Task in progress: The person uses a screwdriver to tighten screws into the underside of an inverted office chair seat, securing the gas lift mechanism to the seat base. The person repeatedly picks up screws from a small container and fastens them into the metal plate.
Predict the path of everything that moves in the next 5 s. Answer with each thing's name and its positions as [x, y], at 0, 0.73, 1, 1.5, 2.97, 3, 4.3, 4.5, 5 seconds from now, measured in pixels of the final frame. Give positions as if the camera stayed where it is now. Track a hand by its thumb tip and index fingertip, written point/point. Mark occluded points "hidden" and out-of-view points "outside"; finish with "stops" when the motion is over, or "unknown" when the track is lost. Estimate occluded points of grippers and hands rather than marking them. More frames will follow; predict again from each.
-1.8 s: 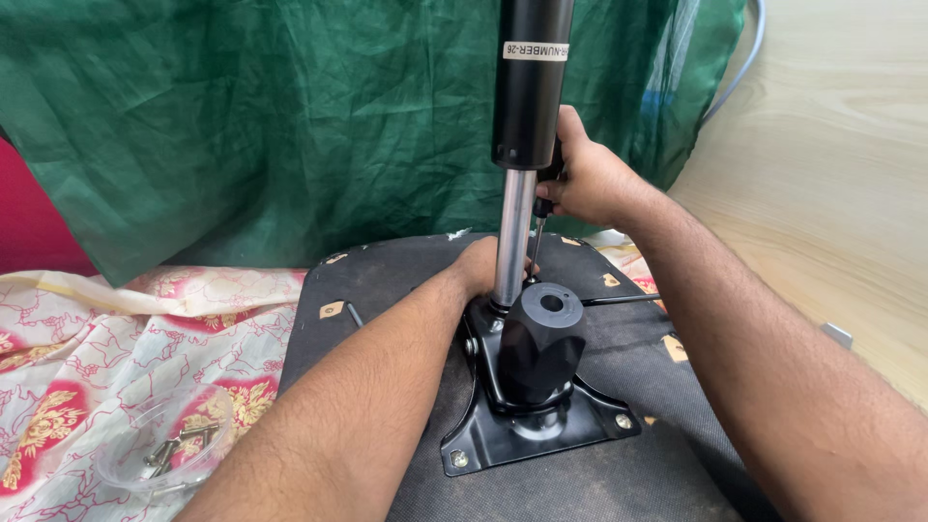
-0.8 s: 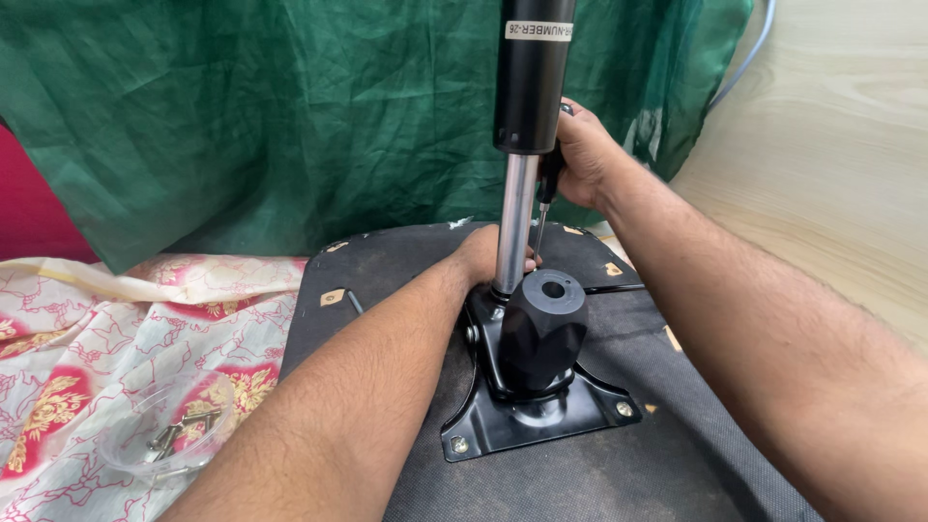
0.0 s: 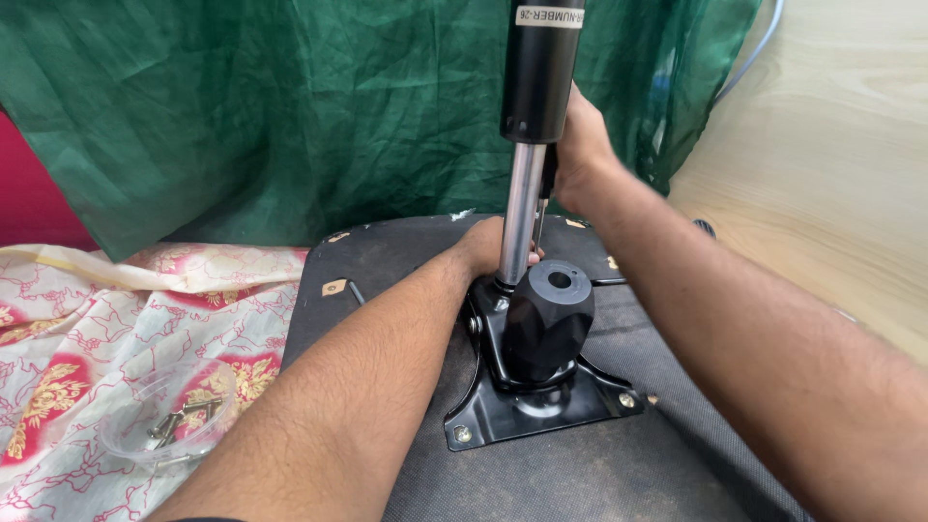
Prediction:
long black-handled screwdriver: [548, 180] [546, 171] [546, 167] [571, 184] [558, 173] [559, 173] [562, 179] [558, 188] [563, 263]
left hand: [539, 261]/[538, 252] [539, 258]/[534, 248] [540, 259]/[530, 243] [537, 261]/[531, 251] [524, 251]/[528, 249] [525, 250]/[528, 249] [521, 259]/[528, 250] [514, 262]/[519, 251] [430, 278]/[439, 255]
right hand: [555, 76]/[533, 107] [505, 108]/[511, 130] [532, 81]/[523, 108] [614, 100]/[599, 116] [593, 83]/[562, 109] [591, 83]/[561, 109] [618, 86]/[578, 119] [609, 96]/[572, 127] [553, 229]/[566, 217]

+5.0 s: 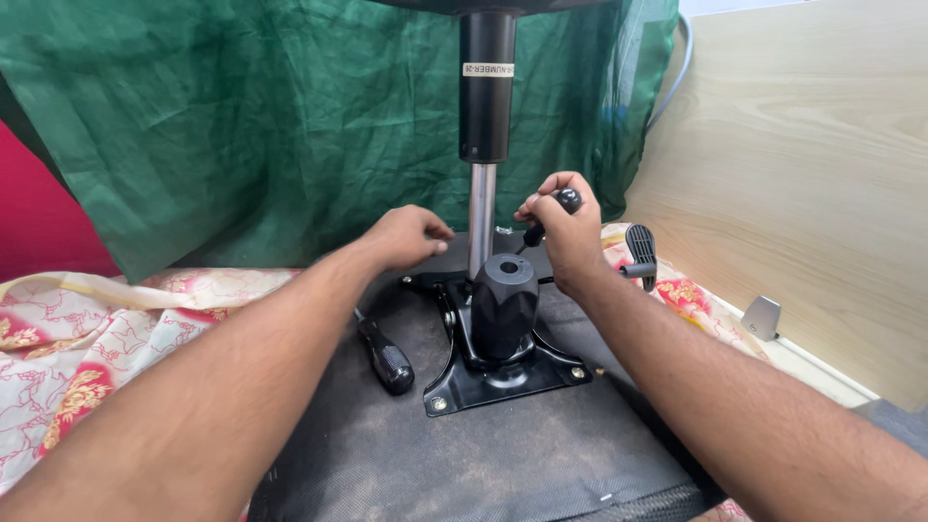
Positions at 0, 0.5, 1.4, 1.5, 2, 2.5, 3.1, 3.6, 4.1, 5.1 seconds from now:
long black-handled screwdriver: [542, 225] [518, 235] [570, 233] [569, 233] [571, 235] [573, 227] [605, 192] [550, 159] [400, 206] [340, 202]
small metal screw: hidden hidden hidden hidden hidden [267, 283] [345, 271] hidden hidden [333, 301]
left hand: [444, 250]/[451, 234] [394, 264]/[391, 258] [226, 353]/[246, 335] [223, 361]/[246, 344] [224, 350]/[238, 352] [251, 305]/[259, 298] [351, 297]/[337, 287] [350, 300]/[338, 293] [336, 299]/[330, 293] [339, 316]/[324, 302]
right hand: [534, 199]/[544, 190] [489, 232]/[498, 227] [535, 224]/[545, 225] [534, 225]/[546, 225] [535, 228]/[549, 228] [540, 222]/[551, 222] [620, 148]/[633, 154] [558, 83]/[570, 74] [391, 153]/[403, 113] [324, 182]/[325, 101]

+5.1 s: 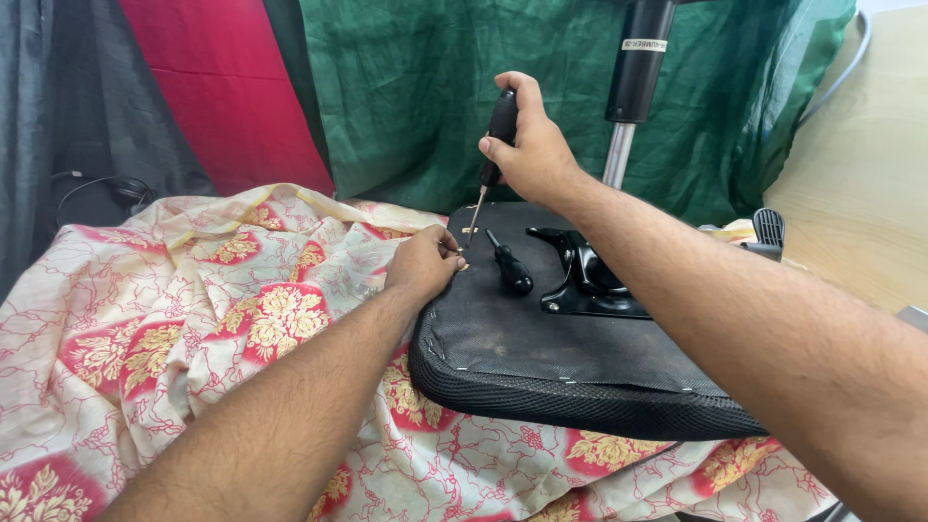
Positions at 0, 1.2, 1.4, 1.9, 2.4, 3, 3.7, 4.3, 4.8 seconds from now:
long black-handled screwdriver: [493, 162] [476, 158] [477, 158] [472, 161] [460, 165] [463, 165] [455, 169] [456, 168] [463, 168]
right hand: [484, 144]/[498, 80] [467, 137]/[470, 76] [469, 133]/[476, 77] [457, 115]/[467, 93] [453, 92]/[444, 98] [447, 93]/[450, 98] [426, 100]/[438, 98] [440, 92]/[438, 110] [443, 97]/[451, 106]

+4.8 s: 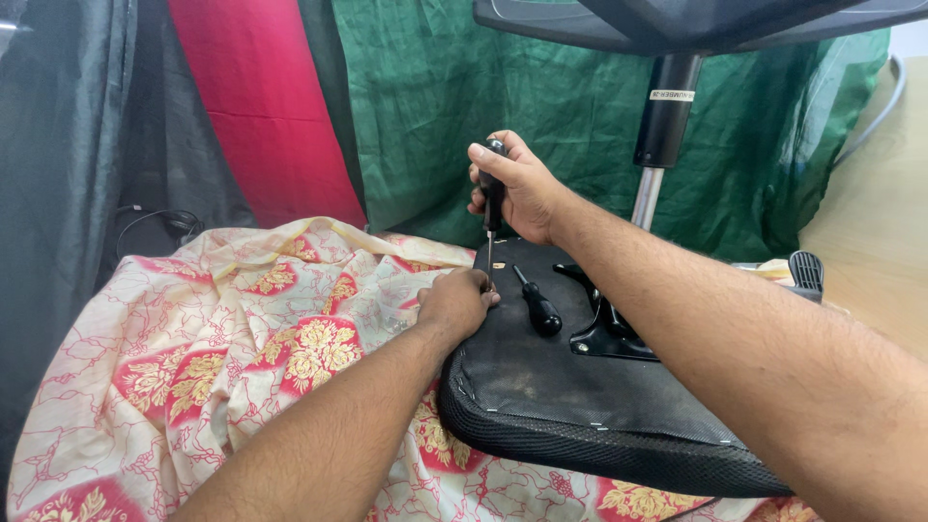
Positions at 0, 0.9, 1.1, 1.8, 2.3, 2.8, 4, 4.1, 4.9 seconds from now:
right hand: [476, 145]/[482, 151] [478, 149]/[483, 148] [492, 131]/[475, 148] [471, 153]/[480, 149] [467, 154]/[476, 151] [489, 144]/[486, 150] [483, 157]/[489, 156] [482, 146]/[483, 153] [476, 155]/[485, 153]

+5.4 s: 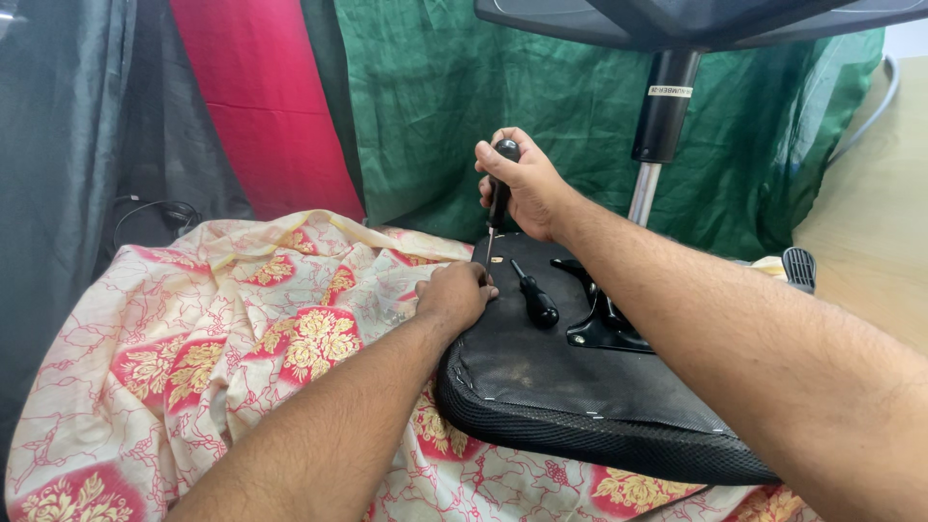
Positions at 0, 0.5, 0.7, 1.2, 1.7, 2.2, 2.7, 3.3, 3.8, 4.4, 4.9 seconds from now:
right hand: [480, 143]/[488, 144] [485, 143]/[484, 144] [478, 150]/[476, 147] [475, 151]/[488, 141] [475, 157]/[488, 143] [477, 157]/[487, 145] [489, 145]/[478, 141] [477, 161]/[490, 147] [467, 164]/[476, 152] [481, 152]/[482, 145] [484, 149]/[469, 147]

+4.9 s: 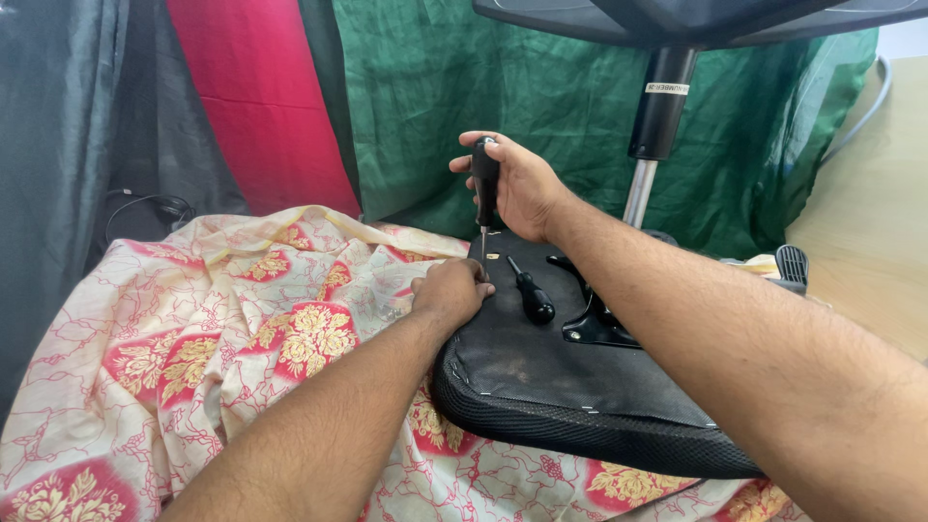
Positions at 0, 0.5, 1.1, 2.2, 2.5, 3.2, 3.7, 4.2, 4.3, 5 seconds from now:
right hand: [482, 143]/[467, 141] [476, 152]/[466, 144] [478, 151]/[490, 143] [485, 138]/[468, 140] [484, 139]/[486, 145] [473, 146]/[475, 146] [480, 150]/[490, 145] [474, 151]/[481, 145] stops

